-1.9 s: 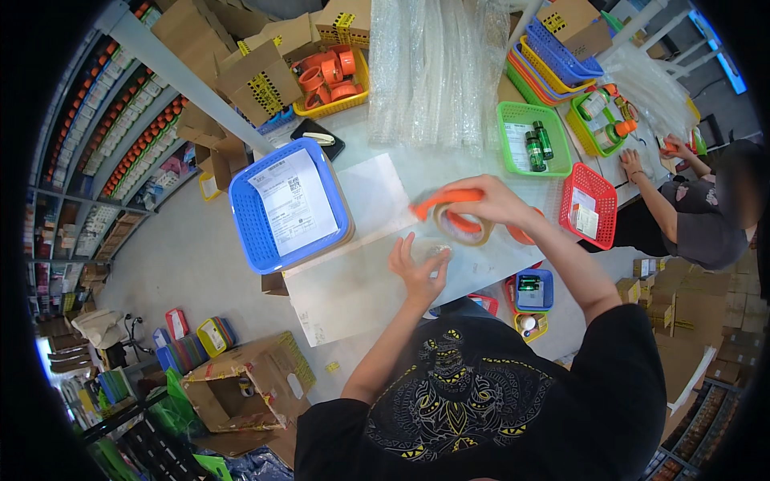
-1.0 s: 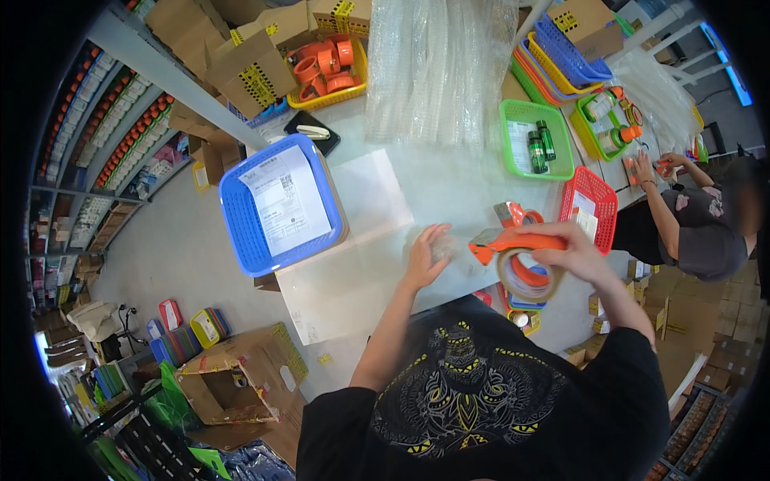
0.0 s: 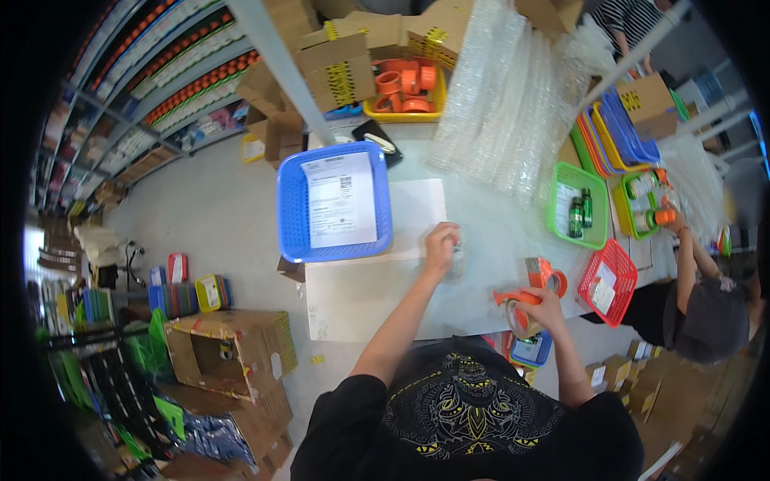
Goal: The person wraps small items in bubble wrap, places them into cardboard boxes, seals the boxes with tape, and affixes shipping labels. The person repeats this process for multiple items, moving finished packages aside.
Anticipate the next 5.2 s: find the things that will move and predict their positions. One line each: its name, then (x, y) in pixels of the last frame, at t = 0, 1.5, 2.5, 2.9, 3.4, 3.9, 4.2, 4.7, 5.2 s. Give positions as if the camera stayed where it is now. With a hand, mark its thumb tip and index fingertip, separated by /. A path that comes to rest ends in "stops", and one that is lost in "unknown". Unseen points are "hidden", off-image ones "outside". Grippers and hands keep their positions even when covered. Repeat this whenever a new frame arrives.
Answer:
orange tape dispenser with clear tape: (520, 310) (504, 263) stops
small bubble-wrapped item: (454, 255) (357, 268) (466, 277) (428, 291) (439, 292) (459, 295) (462, 294) hidden hidden
small cardboard box: hidden (285, 303) (428, 301) (441, 303) (441, 301) (458, 301) (459, 299) (464, 299) (465, 297)
left hand: (459, 240)/(459, 240) (306, 280)/(302, 279) (398, 281)/(391, 274) (413, 275)/(405, 274) (431, 305)/(423, 301) (427, 292)/(425, 281) (436, 290)/(429, 287) (444, 274)/(441, 258) (444, 272)/(443, 258)
right hand: (516, 303)/(519, 285) (300, 312)/(291, 309) (455, 302)/(473, 255) (426, 306)/(429, 287) (435, 326)/(444, 324) (444, 319)/(454, 313) (457, 309)/(479, 277) (497, 306)/(505, 289) (532, 307)/(548, 289)

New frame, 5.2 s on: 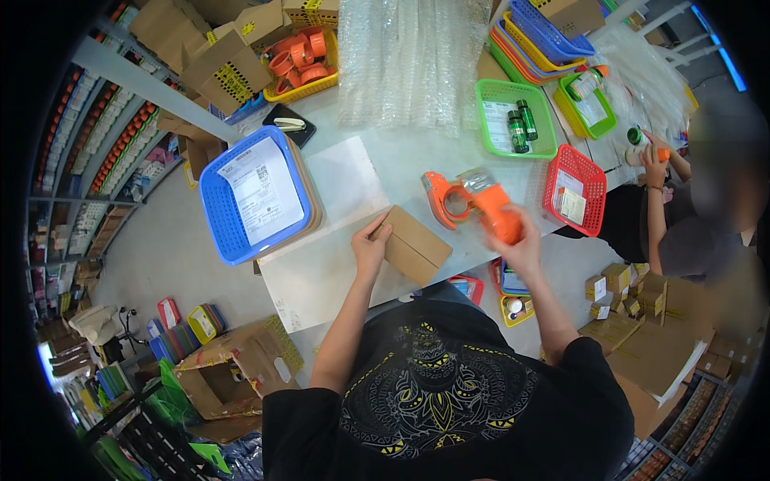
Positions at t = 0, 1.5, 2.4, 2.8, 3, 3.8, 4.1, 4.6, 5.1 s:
orange tape dispenser with yellow warning tape: (493, 209) (437, 268) (511, 212) (503, 195) (509, 197) stops
small cardboard box: (414, 245) (407, 244) (397, 253) stops
white paper shipping label: (261, 191) (261, 191) (261, 191) (261, 191) (267, 186) (366, 183) (409, 219) (424, 251) (434, 282)
left hand: (389, 227)/(384, 213) (385, 213)/(365, 195) (369, 244)/(357, 206) (295, 221)/(286, 202) (254, 174)/(238, 176) (324, 206)/(288, 149) (366, 237)/(357, 203) (386, 238)/(381, 225) (398, 237)/(402, 235)
right hand: (488, 236)/(500, 212) (444, 293)/(438, 267) (498, 236)/(504, 213) (484, 213)/(496, 194) (465, 208)/(470, 190) (416, 207)/(413, 170) (445, 231)/(446, 188) (456, 252)/(458, 231) (430, 259)/(440, 254)

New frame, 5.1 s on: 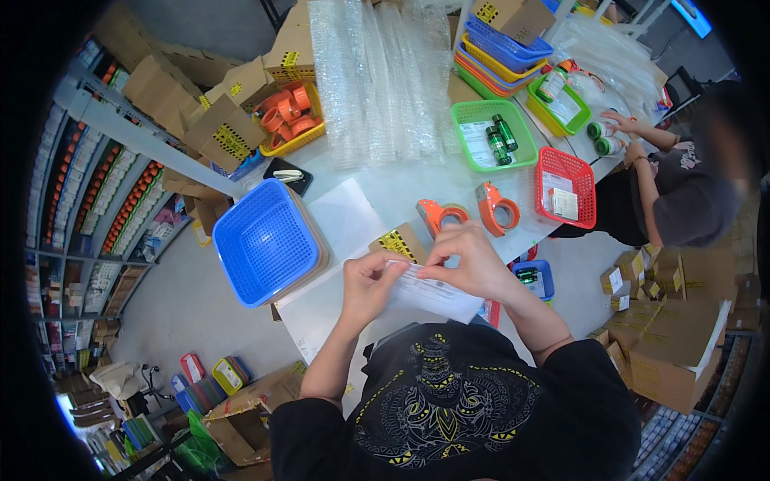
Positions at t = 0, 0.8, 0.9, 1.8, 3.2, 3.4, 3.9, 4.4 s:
orange tape dispenser with clear tape: (442, 216) (442, 216) (442, 216) (442, 216) (442, 216) (442, 216) (449, 216) (467, 227)
small cardboard box: (398, 247) (429, 263) (428, 277) (418, 267) (418, 267) (418, 267) (401, 269) (405, 262)
white paper shipping label: (433, 292) (428, 212) (408, 245) (408, 246) (414, 269) (417, 271) (400, 273) (405, 263)
left hand: (397, 260)/(400, 257) (414, 290)/(420, 240) (415, 290)/(404, 247) (387, 262)/(382, 265) (375, 272)/(376, 262) (394, 259)/(394, 241) (425, 291)/(417, 243) (433, 271)/(410, 227)
right hand: (428, 274)/(437, 269) (465, 239)/(456, 225) (439, 269)/(423, 258) (433, 254)/(440, 256) (437, 256)/(441, 254) (438, 247)/(441, 246) (449, 246)/(447, 239) (473, 253)/(480, 236)

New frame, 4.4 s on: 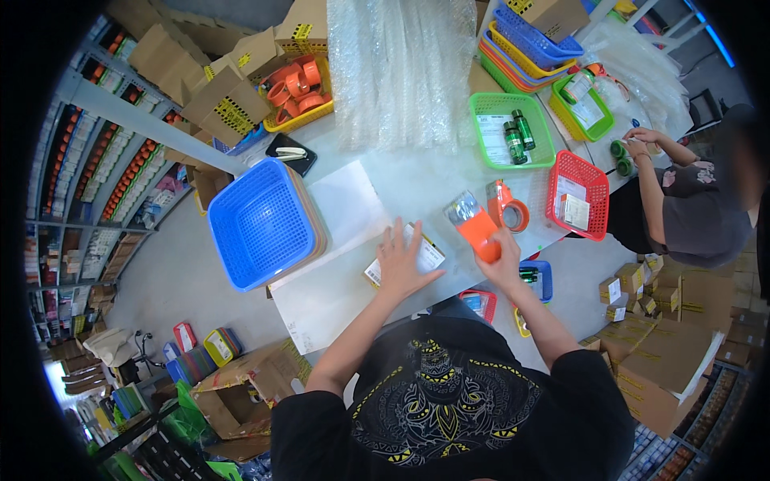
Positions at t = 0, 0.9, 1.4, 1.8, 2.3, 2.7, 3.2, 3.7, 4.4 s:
orange tape dispenser with clear tape: (474, 226) (475, 298) (456, 286) (456, 284) (479, 299) (467, 315) (447, 296) (458, 296) (463, 306)
small cardboard box: (405, 257) (404, 265) (404, 265) (403, 265) (406, 259) (406, 259) (406, 259) (406, 256) (421, 238)
white paper shipping label: (405, 257) (404, 265) (404, 265) (402, 265) (406, 259) (406, 259) (406, 259) (406, 256) (421, 238)
left hand: (433, 267)/(414, 220) (382, 211)/(381, 211) (431, 235)/(431, 204) (438, 264)/(441, 225) (443, 270)/(449, 263) (380, 229)/(383, 229) (416, 253)/(415, 220) (428, 262)/(430, 227) (425, 277)/(434, 280)
right hand: (477, 254)/(487, 238) (482, 328)/(476, 301) (460, 315)/(457, 286) (460, 307)/(452, 280) (478, 330)/(483, 303) (466, 342)/(464, 312) (455, 324)/(451, 297) (465, 306)/(452, 285) (468, 330)/(465, 313)

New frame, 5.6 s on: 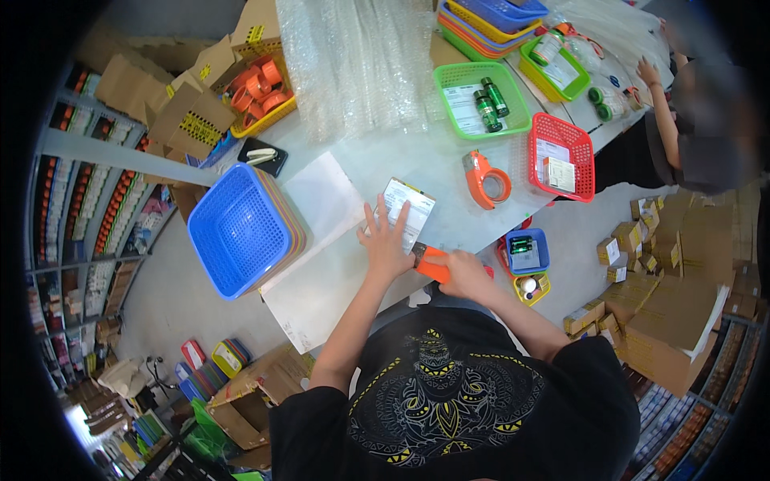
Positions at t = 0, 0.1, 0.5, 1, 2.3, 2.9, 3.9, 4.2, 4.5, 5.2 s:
orange tape dispenser with clear tape: (433, 263) (434, 257) (476, 241) (444, 203) stops
small cardboard box: (402, 216) (401, 218) (395, 223) (386, 229) hidden hidden hidden hidden hidden hidden
white paper shipping label: (403, 216) (401, 218) (395, 222) (386, 229) hidden hidden hidden hidden hidden hidden
red plastic basket: (561, 156) (561, 156) (561, 156) (561, 156) (557, 152) (261, 196) (240, 232) stops
small white and orange product box: (559, 174) (559, 174) (559, 174) (559, 174) (559, 174) (285, 197) (282, 293) (330, 285) (320, 289) (320, 289)
bubble wrap sheet: hidden hidden hidden hidden hidden hidden hidden (395, 57) (397, 48) (366, 188)
left hand: (414, 252)/(406, 204) (418, 253)/(403, 204) (414, 255)/(396, 204) (353, 229)/(354, 209) (443, 260)/(446, 249) (247, 284)/(221, 261) (305, 314)/(268, 270) (347, 300)/(317, 270) (376, 287)/(355, 260) (368, 210)/(349, 194)
right hand: (450, 285)/(430, 261) (448, 277)/(430, 259) (448, 249)/(443, 234) (405, 224)/(411, 203) (559, 174)/(557, 176) (324, 223)/(331, 195) (280, 110)/(288, 100) (363, 61)/(375, 62) (404, 15)/(399, 19) (391, 200)/(394, 190)

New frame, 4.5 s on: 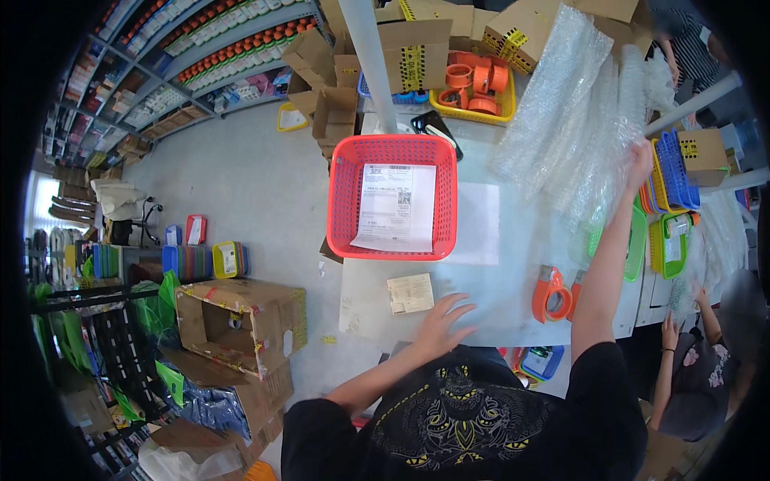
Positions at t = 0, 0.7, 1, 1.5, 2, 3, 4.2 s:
bubble wrap sheet: (611, 162) (505, 239) (490, 247) (479, 234) (500, 234) (503, 204) (497, 228)
left hand: (470, 330)/(473, 299) (493, 257)/(484, 231) (493, 268)/(471, 243) (495, 259)/(489, 246) (498, 235)/(500, 237) (507, 250)/(483, 215) (495, 276)/(490, 242)
right hand: (635, 145)/(629, 144) (518, 265)/(523, 258) (501, 267)/(506, 256) (507, 272)/(507, 260) (523, 254)/(532, 244) (508, 203)/(514, 189) (494, 320)/(506, 306)

